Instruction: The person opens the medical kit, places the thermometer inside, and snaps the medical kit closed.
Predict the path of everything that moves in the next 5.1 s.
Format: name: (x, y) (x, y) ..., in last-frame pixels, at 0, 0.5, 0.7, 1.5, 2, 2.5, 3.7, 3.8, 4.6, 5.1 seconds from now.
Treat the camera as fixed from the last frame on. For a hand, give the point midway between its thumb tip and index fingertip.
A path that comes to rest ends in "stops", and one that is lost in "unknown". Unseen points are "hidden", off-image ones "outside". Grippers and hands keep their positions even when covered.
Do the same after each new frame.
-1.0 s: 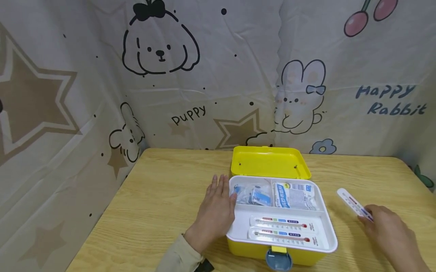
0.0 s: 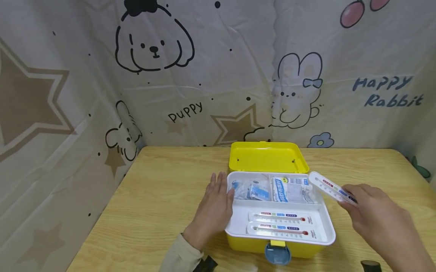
white thermometer case: (334, 190) (291, 203) (285, 207) (276, 213) stops
right hand: (338, 198) (295, 207) (288, 208) (277, 214) (277, 215) (287, 209) (306, 200) (311, 195) (317, 181) (313, 172)

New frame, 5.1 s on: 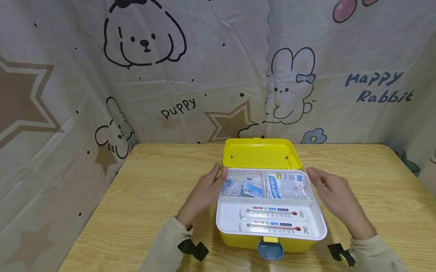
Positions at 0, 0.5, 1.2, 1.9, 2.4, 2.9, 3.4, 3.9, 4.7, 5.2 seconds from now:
yellow medical kit box: (268, 202) (268, 202) (269, 202) (269, 195) (266, 190) stops
left hand: (223, 163) (224, 161) (224, 160) (227, 155) (225, 152) (225, 159) (223, 153) (223, 145) stops
right hand: (305, 168) (298, 167) (299, 165) (302, 158) (302, 156) (299, 161) (294, 159) (295, 153) (297, 153) (299, 153)

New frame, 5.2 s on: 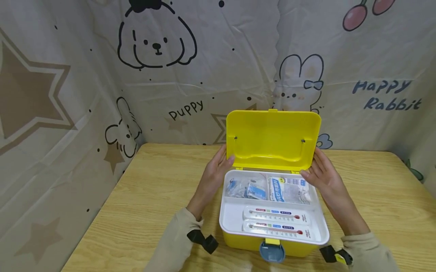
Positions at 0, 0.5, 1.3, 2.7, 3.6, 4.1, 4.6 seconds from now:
yellow medical kit box: (272, 193) (273, 193) (273, 194) (275, 201) (275, 205) (276, 208) (277, 209)
left hand: (230, 148) (230, 151) (229, 154) (223, 162) (221, 167) (222, 172) (220, 176)
right hand: (305, 157) (307, 159) (308, 163) (325, 167) (328, 172) (325, 180) (328, 185)

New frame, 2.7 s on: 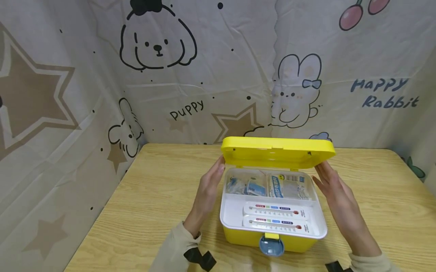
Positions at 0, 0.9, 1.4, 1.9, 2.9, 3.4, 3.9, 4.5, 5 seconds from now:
yellow medical kit box: (274, 197) (274, 201) (275, 204) stops
left hand: (223, 159) (221, 165) (222, 169) (220, 173) (224, 185) (226, 188) (226, 190) stops
right hand: (322, 163) (325, 168) (323, 176) (325, 181) (329, 185) (328, 189) (327, 190) (326, 190) (323, 193)

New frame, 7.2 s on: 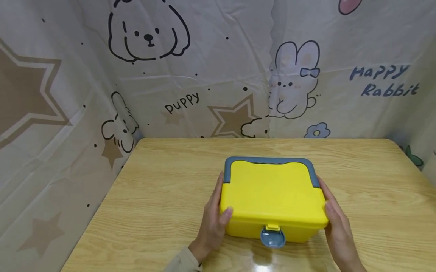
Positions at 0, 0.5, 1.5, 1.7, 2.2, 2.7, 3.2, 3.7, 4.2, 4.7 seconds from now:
left hand: (225, 186) (228, 188) (232, 191) (230, 191) (213, 197) (224, 221) (232, 242) (267, 244) (270, 229) (272, 229)
right hand: (318, 186) (317, 185) (309, 177) (301, 173) (290, 169) (288, 168) unknown

